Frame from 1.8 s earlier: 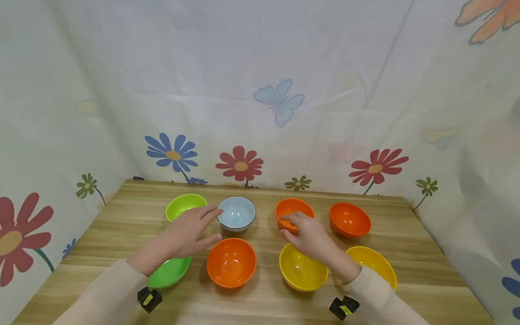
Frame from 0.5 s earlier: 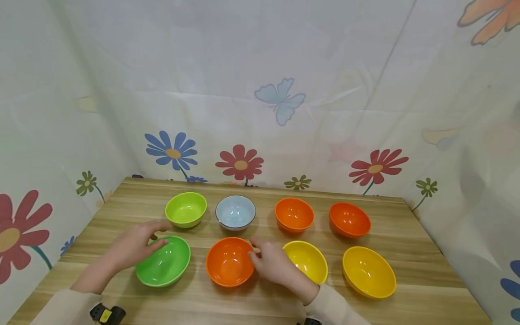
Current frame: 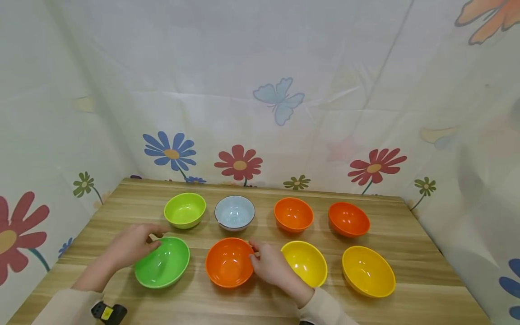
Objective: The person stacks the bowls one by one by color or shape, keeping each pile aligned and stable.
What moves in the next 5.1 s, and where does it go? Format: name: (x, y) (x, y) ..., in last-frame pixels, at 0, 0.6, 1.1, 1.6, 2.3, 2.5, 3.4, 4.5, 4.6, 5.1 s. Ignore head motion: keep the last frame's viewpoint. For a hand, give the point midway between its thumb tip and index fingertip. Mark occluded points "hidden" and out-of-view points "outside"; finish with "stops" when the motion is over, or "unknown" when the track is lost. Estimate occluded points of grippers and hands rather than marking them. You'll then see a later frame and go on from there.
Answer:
green plastic bowl: (162, 263) (162, 263) (163, 263) (162, 263) (162, 258) (163, 252) (185, 245) (226, 252) (228, 254) (228, 258)
left hand: (173, 235) (168, 239) (166, 240) (166, 241) (167, 235) (168, 229) (190, 219) (230, 226) (231, 228) (234, 233)

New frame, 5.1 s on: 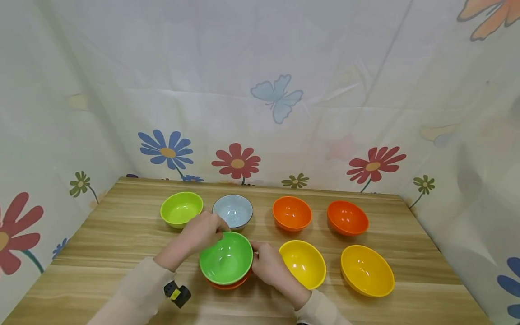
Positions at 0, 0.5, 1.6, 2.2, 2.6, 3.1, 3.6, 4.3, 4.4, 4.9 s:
left hand: (232, 233) (233, 234) (232, 235) (232, 236) (232, 235) (233, 234) (222, 232) (214, 243) (214, 243) (216, 248)

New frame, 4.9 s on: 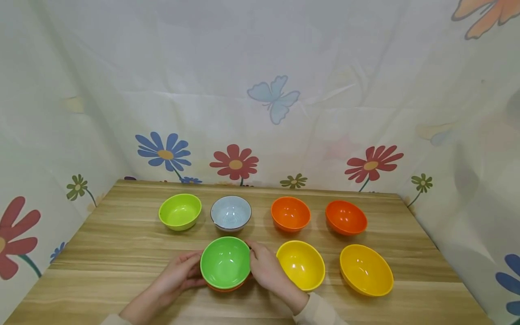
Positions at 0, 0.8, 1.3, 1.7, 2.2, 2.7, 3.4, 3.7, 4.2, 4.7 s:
right hand: (251, 242) (251, 242) (249, 242) (247, 240) (249, 244) (253, 247) (283, 235) (296, 234) (309, 240) (314, 245)

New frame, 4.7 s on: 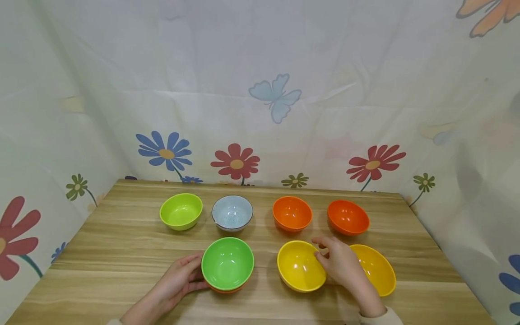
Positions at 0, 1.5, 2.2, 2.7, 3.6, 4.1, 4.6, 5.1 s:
yellow plastic bowl: (301, 266) (302, 266) (298, 261) (296, 254) (282, 241) (268, 238) (260, 237) (249, 239)
right hand: (316, 245) (319, 249) (315, 243) (311, 234) (298, 220) (285, 218) (277, 216) (267, 219)

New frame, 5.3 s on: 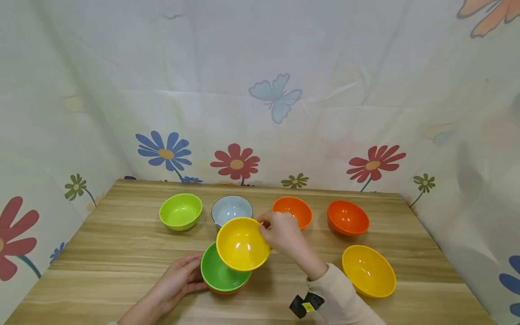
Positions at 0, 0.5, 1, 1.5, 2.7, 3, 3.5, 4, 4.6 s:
yellow plastic bowl: (243, 244) (232, 254) (228, 259) stops
right hand: (261, 222) (250, 229) (247, 234) (246, 236) (245, 237) (245, 237) (245, 237) (245, 239) (248, 242)

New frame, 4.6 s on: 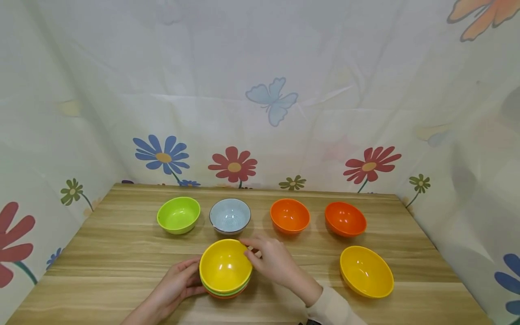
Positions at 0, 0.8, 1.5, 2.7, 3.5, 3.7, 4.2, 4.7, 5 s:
right hand: (247, 244) (276, 253) (313, 250) (359, 242) (371, 248) (373, 250) (376, 253) stops

